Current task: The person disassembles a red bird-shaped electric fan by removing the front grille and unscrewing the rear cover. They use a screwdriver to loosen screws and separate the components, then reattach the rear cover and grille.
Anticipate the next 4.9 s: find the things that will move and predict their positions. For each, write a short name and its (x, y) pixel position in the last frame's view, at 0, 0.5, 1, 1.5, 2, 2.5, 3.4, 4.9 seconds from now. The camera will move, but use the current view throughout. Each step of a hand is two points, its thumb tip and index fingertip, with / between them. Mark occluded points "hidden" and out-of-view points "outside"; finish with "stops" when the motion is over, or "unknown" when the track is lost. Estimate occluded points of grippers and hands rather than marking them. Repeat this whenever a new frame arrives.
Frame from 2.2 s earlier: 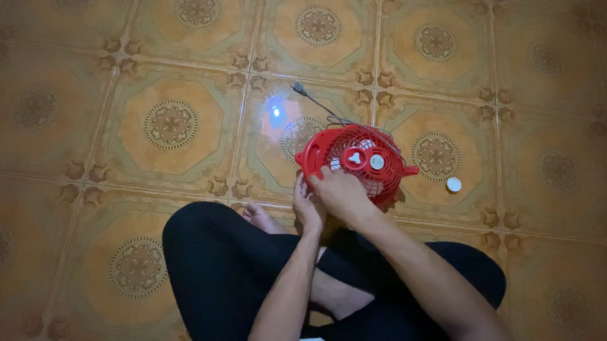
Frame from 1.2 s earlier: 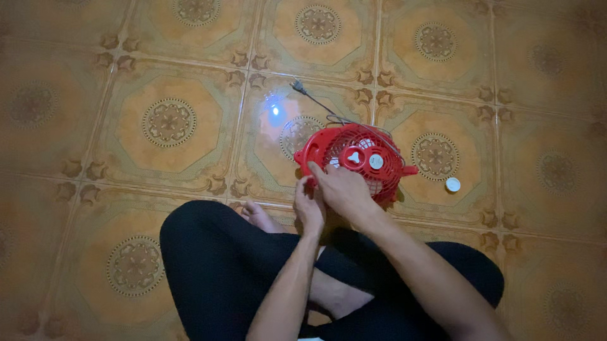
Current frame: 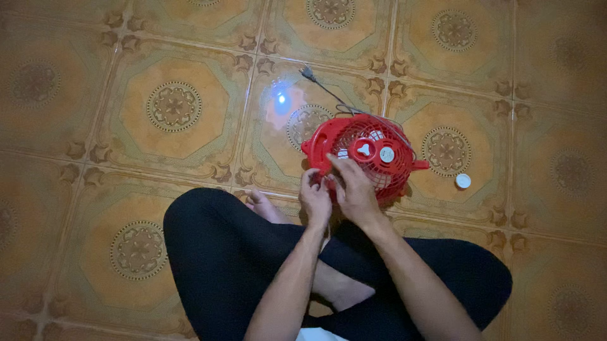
right hand: (335, 179)/(332, 158) (329, 180)/(335, 171) stops

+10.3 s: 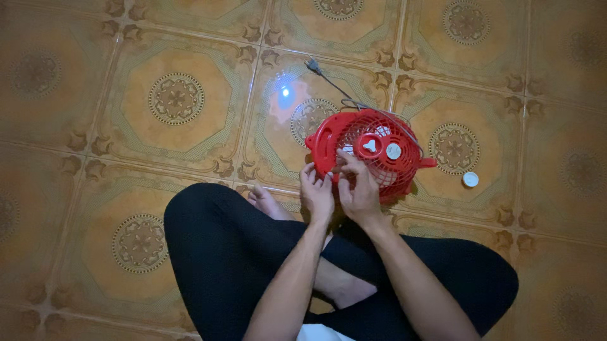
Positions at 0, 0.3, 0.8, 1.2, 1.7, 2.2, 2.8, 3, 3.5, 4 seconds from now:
right hand: (341, 175)/(345, 165) (329, 177)/(334, 160) (337, 182)/(338, 169) (332, 171)/(338, 159) (332, 169)/(340, 159) (331, 174)/(338, 163) (328, 180)/(325, 162) (331, 176)/(333, 163) (329, 179)/(325, 162) (329, 177)/(332, 166)

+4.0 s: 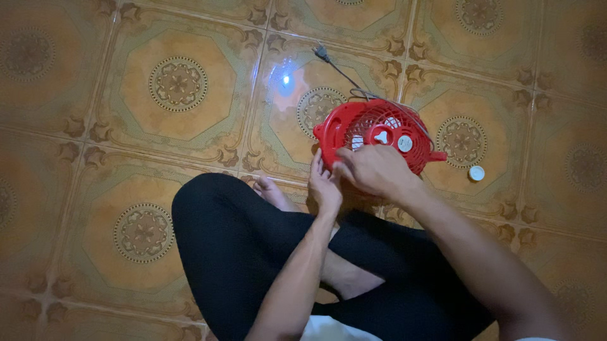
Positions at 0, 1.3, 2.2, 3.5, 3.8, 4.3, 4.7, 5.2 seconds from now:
small brown-handled screwdriver: hidden hidden (356, 157) (436, 170) (434, 168) (434, 171) stops
left hand: (338, 166)/(319, 150) (337, 165)/(319, 150) (335, 162)/(317, 148) (461, 190)/(469, 173) (461, 188)/(466, 172) (465, 189)/(477, 172) (311, 146)/(312, 144) (316, 142)/(325, 135)
right hand: (341, 168)/(343, 157) (340, 169)/(338, 155) (363, 167)/(359, 154) (476, 178)/(478, 178) (475, 176)/(477, 175) (481, 168)/(491, 162) (350, 179)/(356, 165) (338, 172)/(338, 152)

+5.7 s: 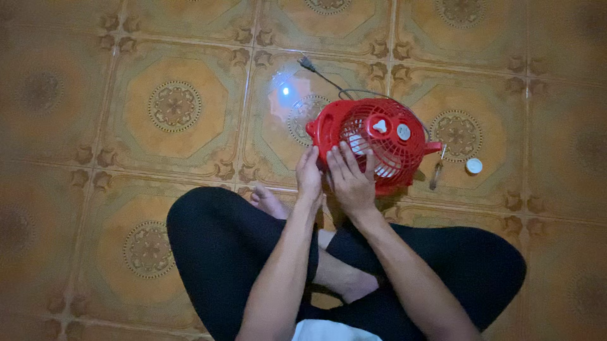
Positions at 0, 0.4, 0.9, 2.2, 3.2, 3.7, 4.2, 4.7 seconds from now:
red bird-shaped electric fan: (370, 146) (374, 143) (371, 128) (418, 124) (411, 129) (416, 129) (433, 131) (452, 140)
left hand: (314, 149)/(322, 147) (321, 150)/(326, 144) (330, 152)/(322, 136) (429, 177)/(450, 135) (441, 180)/(462, 157) (447, 173)/(474, 146) (439, 171)/(459, 149) (488, 182)/(503, 163)
right hand: (328, 171)/(331, 152) (336, 170)/(340, 150) (341, 164)/(353, 141) (450, 156)/(450, 140) (442, 165)/(430, 151) (438, 165)/(431, 148) (445, 164)/(445, 162) (507, 159)/(507, 157)

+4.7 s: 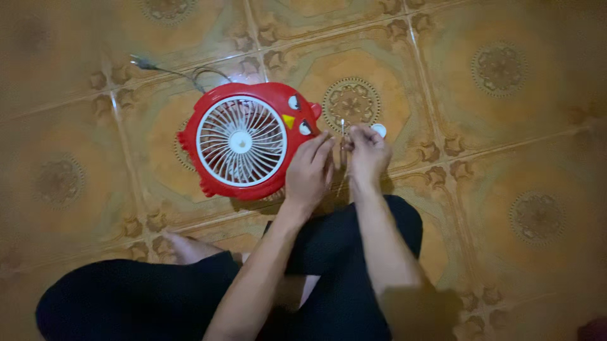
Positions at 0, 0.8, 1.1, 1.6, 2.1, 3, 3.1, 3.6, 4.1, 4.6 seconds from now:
red bird-shaped electric fan: (250, 140) (250, 140) (250, 140) (250, 140) (249, 141) (219, 145) (199, 152) (193, 159) (188, 163) (184, 162)
small brown-handled screwdriver: (342, 145) (344, 144) (344, 143) hidden hidden (314, 137) (305, 130) (292, 147) (293, 148) (265, 160)
left hand: (331, 158)/(332, 138) (355, 146)/(346, 127) (354, 146)/(347, 131) (355, 135)/(354, 129) (255, 167)/(233, 146) (236, 187)/(218, 159) (230, 182)/(206, 159) (210, 173)/(188, 159) (198, 172)/(179, 155) (201, 172)/(184, 157)
right hand: (354, 128)/(356, 126) (365, 140)/(370, 136) (367, 139)/(373, 135) (358, 129)/(355, 133) (304, 138)/(308, 143) (286, 148)/(288, 125) (287, 153)/(284, 125) (266, 160)/(265, 148) (264, 160)/(262, 146) (236, 172)/(232, 162)

